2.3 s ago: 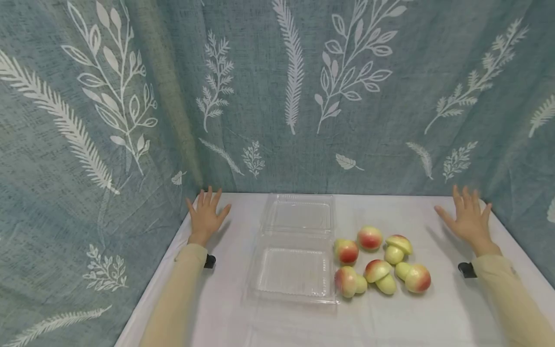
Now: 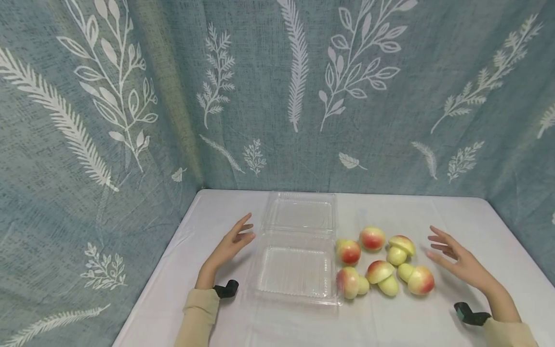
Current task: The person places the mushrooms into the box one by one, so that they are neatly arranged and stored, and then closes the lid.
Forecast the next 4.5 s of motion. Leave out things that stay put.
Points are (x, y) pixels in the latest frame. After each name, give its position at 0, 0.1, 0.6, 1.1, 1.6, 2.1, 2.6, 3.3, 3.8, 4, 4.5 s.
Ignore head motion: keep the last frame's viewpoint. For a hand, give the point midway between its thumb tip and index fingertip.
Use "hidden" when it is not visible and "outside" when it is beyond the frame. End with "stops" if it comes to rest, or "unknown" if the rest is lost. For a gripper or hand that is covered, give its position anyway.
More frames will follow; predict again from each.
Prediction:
yellow and red toy mushroom: (417, 279) (417, 279) (417, 279) (417, 279) (417, 279) (418, 278) (418, 279) (422, 276) (419, 268) (417, 264) (406, 258)
right hand: (413, 238) (414, 239) (413, 249) (411, 255) (408, 260) (404, 267) (403, 271) (408, 269) (405, 262) (403, 259) (394, 252)

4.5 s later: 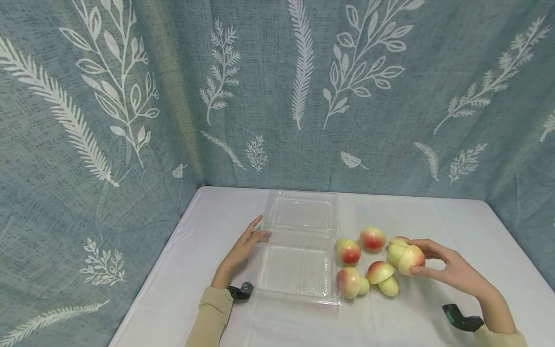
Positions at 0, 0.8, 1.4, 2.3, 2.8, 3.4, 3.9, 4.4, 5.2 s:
yellow and red toy mushroom: (408, 258) (388, 248) (376, 248) (355, 250) (340, 253) (325, 263) (320, 270) (321, 278) (322, 280)
right hand: (395, 252) (376, 243) (364, 242) (342, 246) (327, 251) (316, 260) (311, 268) (310, 276) (310, 277)

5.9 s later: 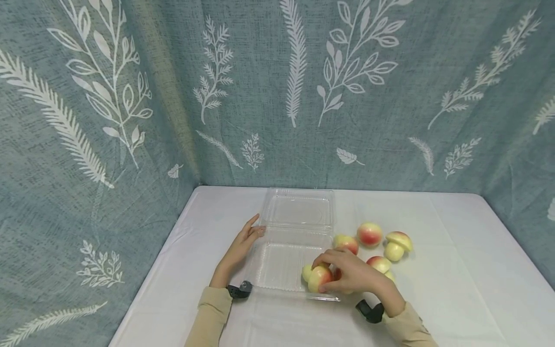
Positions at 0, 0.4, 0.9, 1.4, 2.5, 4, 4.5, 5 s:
right hand: (305, 276) (304, 277) (305, 275) (304, 275) (308, 267) (342, 242) (354, 238) (363, 235)

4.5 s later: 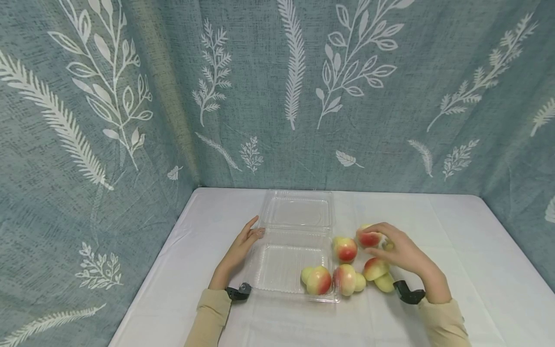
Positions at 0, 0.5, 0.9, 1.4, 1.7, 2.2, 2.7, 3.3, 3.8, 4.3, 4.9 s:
right hand: (353, 240) (362, 237) (369, 236) (375, 236) (378, 237) (381, 238) (383, 235) (384, 231) (384, 229) (380, 228) (375, 226)

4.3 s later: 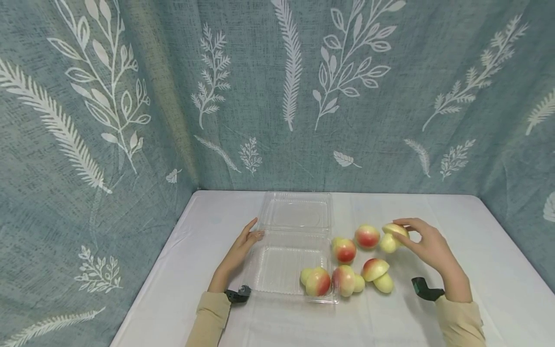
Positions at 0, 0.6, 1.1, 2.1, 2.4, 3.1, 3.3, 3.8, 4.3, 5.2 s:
yellow and red toy mushroom: (392, 237) (387, 237) (376, 239) (359, 237) (352, 237) (337, 240) (332, 241) (323, 244) (318, 250) (317, 253)
right hand: (379, 227) (373, 225) (363, 227) (345, 226) (339, 226) (323, 228) (317, 230) (308, 233) (302, 238) (302, 242)

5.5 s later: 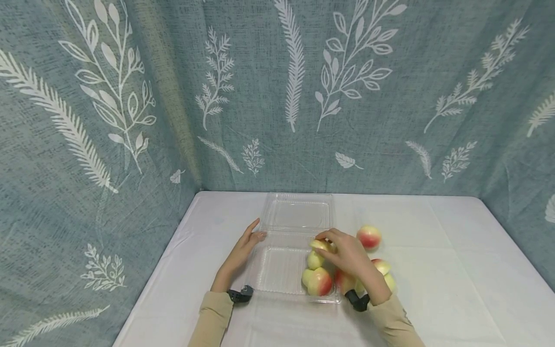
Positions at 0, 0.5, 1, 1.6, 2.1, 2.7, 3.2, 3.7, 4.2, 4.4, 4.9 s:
right hand: (304, 243) (304, 245) (305, 246) (304, 247) (303, 248) (304, 248) (309, 244) (321, 237) (334, 233) (339, 231) (350, 231)

